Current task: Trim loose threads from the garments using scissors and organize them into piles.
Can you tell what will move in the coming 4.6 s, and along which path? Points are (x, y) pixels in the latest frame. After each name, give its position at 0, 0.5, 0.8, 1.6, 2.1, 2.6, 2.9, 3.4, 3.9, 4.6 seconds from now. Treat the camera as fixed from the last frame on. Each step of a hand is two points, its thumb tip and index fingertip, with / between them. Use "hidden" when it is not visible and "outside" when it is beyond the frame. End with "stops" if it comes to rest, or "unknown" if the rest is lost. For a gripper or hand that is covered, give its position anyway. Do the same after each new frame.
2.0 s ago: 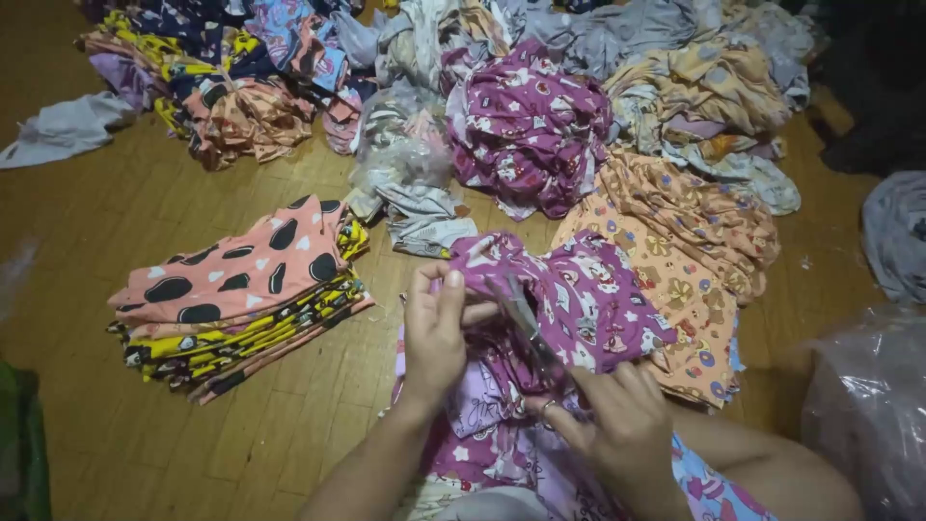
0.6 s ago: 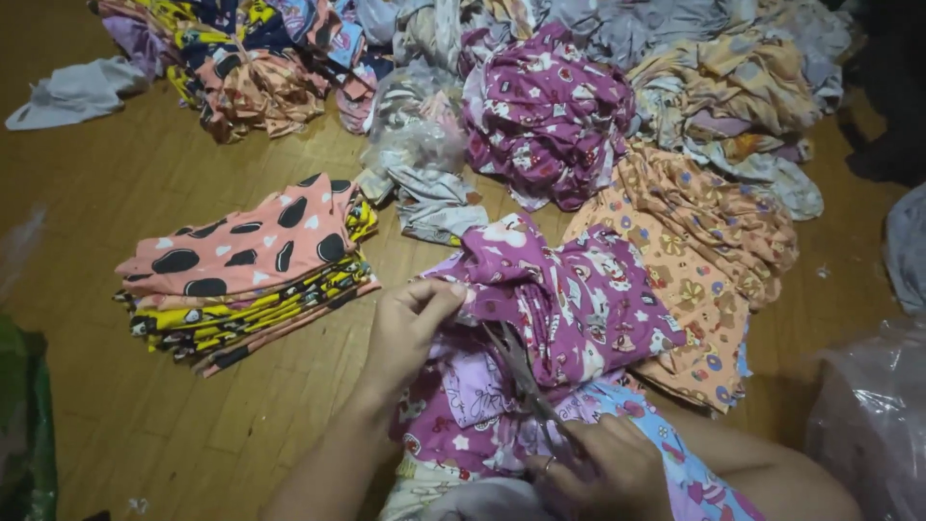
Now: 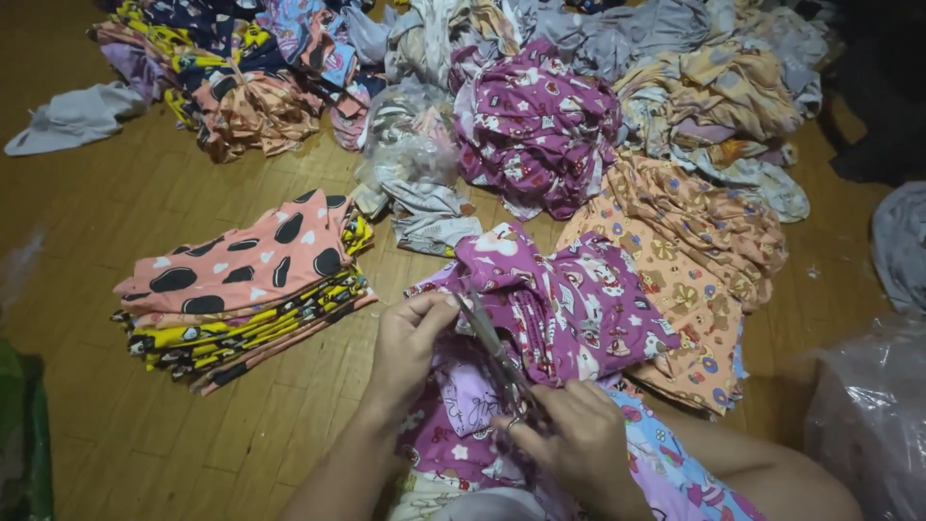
metal scissors: (505, 373) (574, 402) (522, 396) (540, 372) (532, 396) (530, 401) (531, 403) (535, 401) (539, 401) (530, 393)
stack of magenta cartoon-print garments: (561, 304) (558, 308) (560, 305) (539, 302) (546, 303) (548, 301) (553, 303) stops
left hand: (458, 303)/(471, 318) (467, 268)/(473, 289) (499, 248)/(503, 269) (434, 286)/(441, 295) (420, 284)/(432, 291) (432, 291)/(440, 296) (442, 297)/(451, 300) (443, 297)/(453, 295) (438, 295)/(448, 292) (462, 310)/(469, 313)
right hand: (497, 427)/(528, 404) (555, 464)/(577, 424) (534, 461)/(574, 451) (530, 423)/(534, 408) (527, 441)/(560, 421) (528, 455)/(567, 438) (525, 455)/(564, 439) (532, 453)/(572, 436) (543, 452)/(576, 436) (521, 434)/(561, 418)

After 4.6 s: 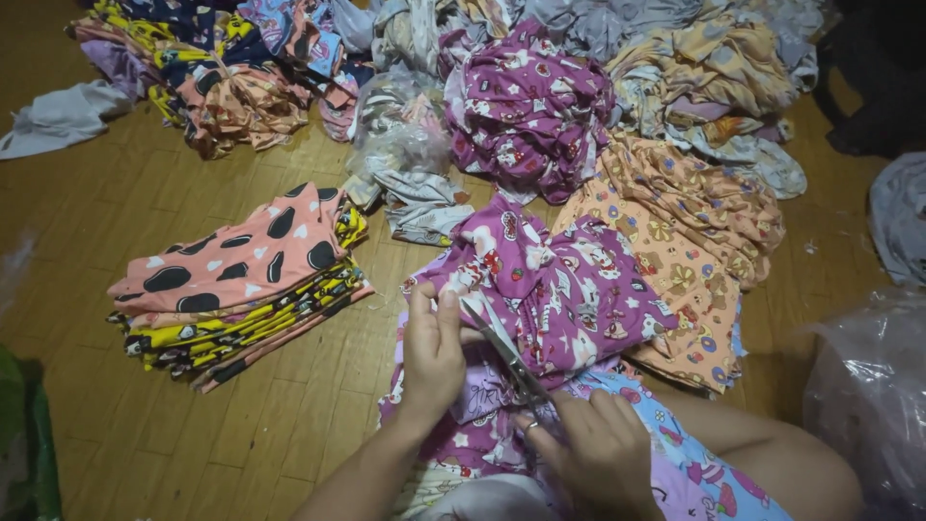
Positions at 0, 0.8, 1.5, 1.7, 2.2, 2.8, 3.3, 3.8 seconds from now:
metal scissors: (522, 376) (539, 374) (541, 371) (535, 367) (539, 369) (548, 317) (547, 333) (527, 384)
left hand: (451, 296)/(459, 299) (449, 292)/(431, 283) (462, 303)/(437, 292) (465, 308)/(439, 295) (467, 308)/(438, 300) (486, 238)/(482, 223) (425, 301)/(430, 313) (436, 304)/(444, 321)
right hand: (515, 417)/(554, 400) (536, 421)/(575, 407) (542, 410)/(578, 394) (532, 410)/(569, 393) (539, 407)/(566, 412) (535, 366)/(593, 375) (531, 375)/(554, 389) (534, 416)/(580, 428)

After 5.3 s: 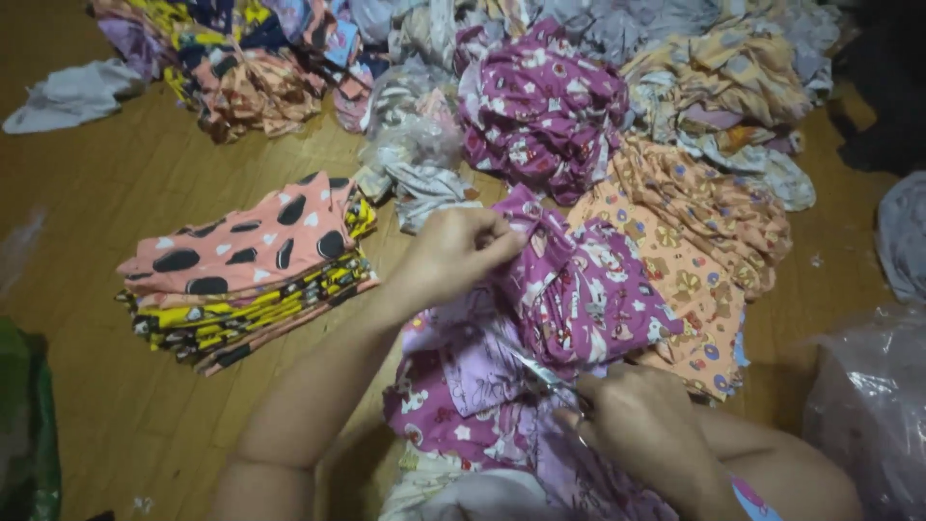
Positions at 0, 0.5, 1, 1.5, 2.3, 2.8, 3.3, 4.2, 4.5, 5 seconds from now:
metal scissors: (560, 388) (560, 344) (563, 333) (571, 397) (546, 307) (540, 304) (537, 306) (533, 389) (532, 381) (523, 361)
stack of magenta cartoon-print garments: (582, 285) (576, 275) (585, 279) (588, 284) (560, 291) (558, 285) (558, 286) (569, 289) stops
stack of lavender printed garments: (476, 362) (476, 362) (476, 362) (476, 362) (463, 341) (462, 336) (459, 337) (472, 329) (474, 326) (484, 339)
left hand: (522, 238)/(504, 261) (509, 260)/(509, 274) (518, 270)/(527, 281) (525, 229)/(511, 253) (445, 328)/(443, 333) (426, 328)/(425, 330) (439, 322)/(430, 323) (454, 306)/(452, 307) (465, 310)/(464, 310) (478, 309)/(481, 312)
right hand: (559, 417)/(591, 404) (540, 396)/(603, 383) (534, 381)/(602, 379) (581, 453)/(625, 445) (532, 349)/(569, 356) (525, 345)/(562, 355) (519, 341)/(553, 350) (527, 420)/(570, 434) (531, 410)/(576, 435) (523, 392)/(567, 412)

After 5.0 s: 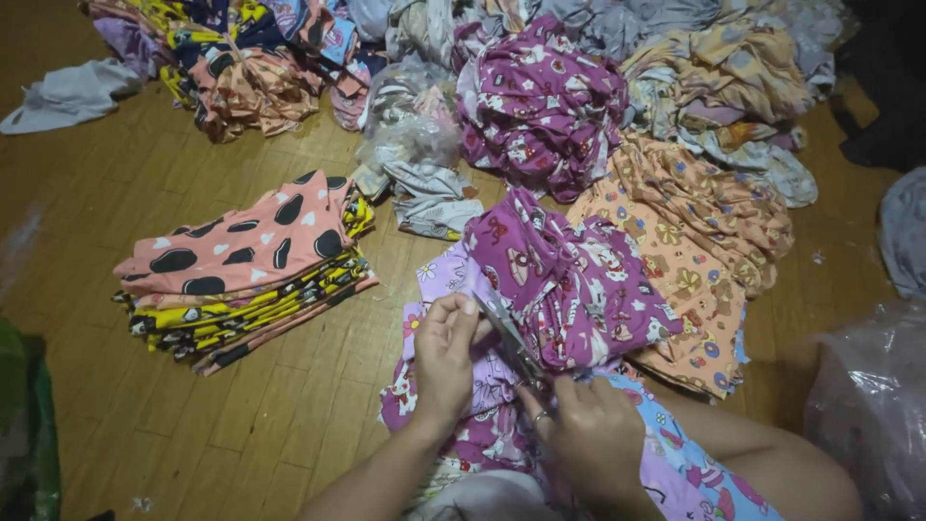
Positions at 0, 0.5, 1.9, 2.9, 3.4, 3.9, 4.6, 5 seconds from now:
metal scissors: (521, 357) (518, 348) (529, 342) (565, 408) (544, 336) (548, 341) (535, 384) (536, 375)
stack of lavender printed garments: (480, 336) (483, 343) (488, 340) (477, 362) (471, 334) (474, 333) (472, 325) (477, 320)
left hand: (474, 306)/(478, 308) (477, 311)/(482, 311) (482, 311)/(487, 315) (491, 280)/(495, 250) (428, 304)/(425, 326) (451, 318)/(453, 323) (450, 303)/(451, 310) (453, 306)/(459, 309)
right hand: (521, 389)/(565, 408) (512, 385)/(560, 393) (523, 380)/(571, 390) (568, 456)/(613, 458) (526, 369)/(581, 378) (528, 382)/(584, 390) (535, 417)/(587, 426) (545, 406)/(589, 425)

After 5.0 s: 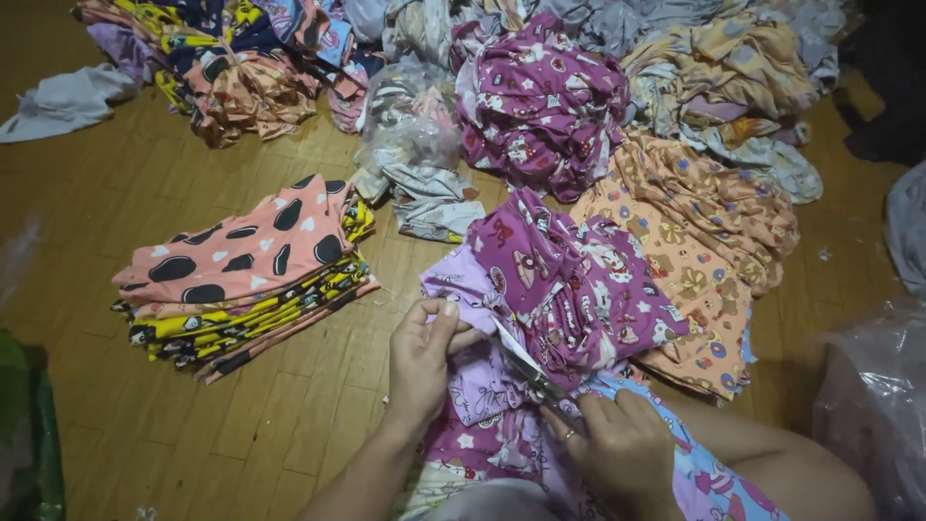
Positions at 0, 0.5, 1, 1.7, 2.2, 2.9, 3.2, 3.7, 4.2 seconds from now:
metal scissors: (537, 375) (533, 364) (522, 353) (522, 348) (573, 406) (544, 338) stops
left hand: (452, 307)/(458, 310) (462, 308)/(465, 310) (471, 312)/(477, 316) (469, 310)/(474, 315) (478, 258)/(478, 271) (441, 297)/(433, 308) (437, 292)/(418, 305) (442, 282)/(443, 288) (451, 312)/(446, 280)
right hand: (546, 407)/(591, 425) (540, 404)/(577, 410) (527, 387)/(572, 394) (518, 386)/(570, 388) (567, 453)/(624, 448) (532, 375)/(570, 383) (531, 374)/(566, 379) stops

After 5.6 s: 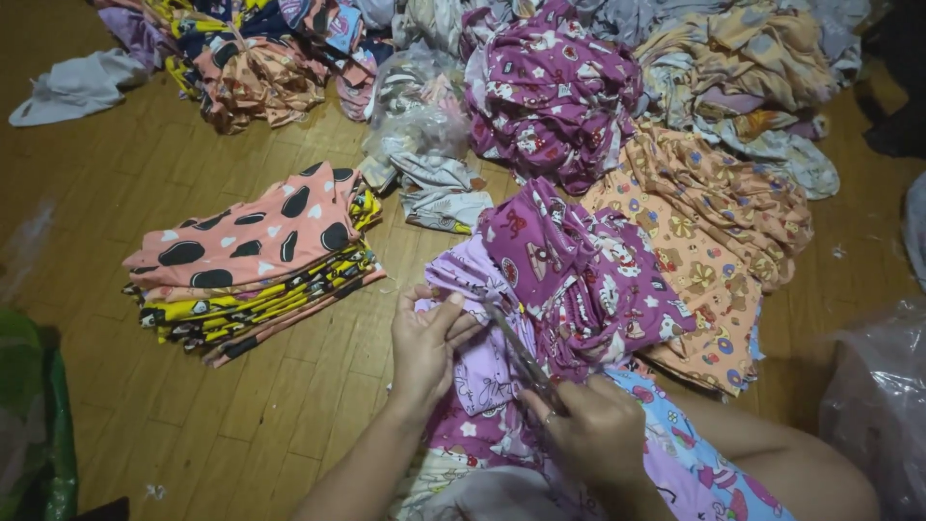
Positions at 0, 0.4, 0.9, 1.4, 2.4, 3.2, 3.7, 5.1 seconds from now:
metal scissors: (530, 365) (532, 370) (538, 369) (535, 360) (540, 364) (580, 373) (533, 382) (553, 330)
left hand: (457, 297)/(429, 293) (460, 299)/(440, 295) (463, 306)/(445, 304) (462, 306)/(440, 304) (464, 307)/(445, 305) (465, 305)/(443, 306) (491, 257)/(483, 245) (440, 300)/(439, 299)
right hand: (524, 400)/(564, 419) (526, 406)/(570, 408) (544, 397)/(582, 415) (546, 391)/(578, 398) (537, 406)/(577, 387) (562, 413)/(604, 427) (536, 425)/(585, 411) (530, 356)/(569, 367)

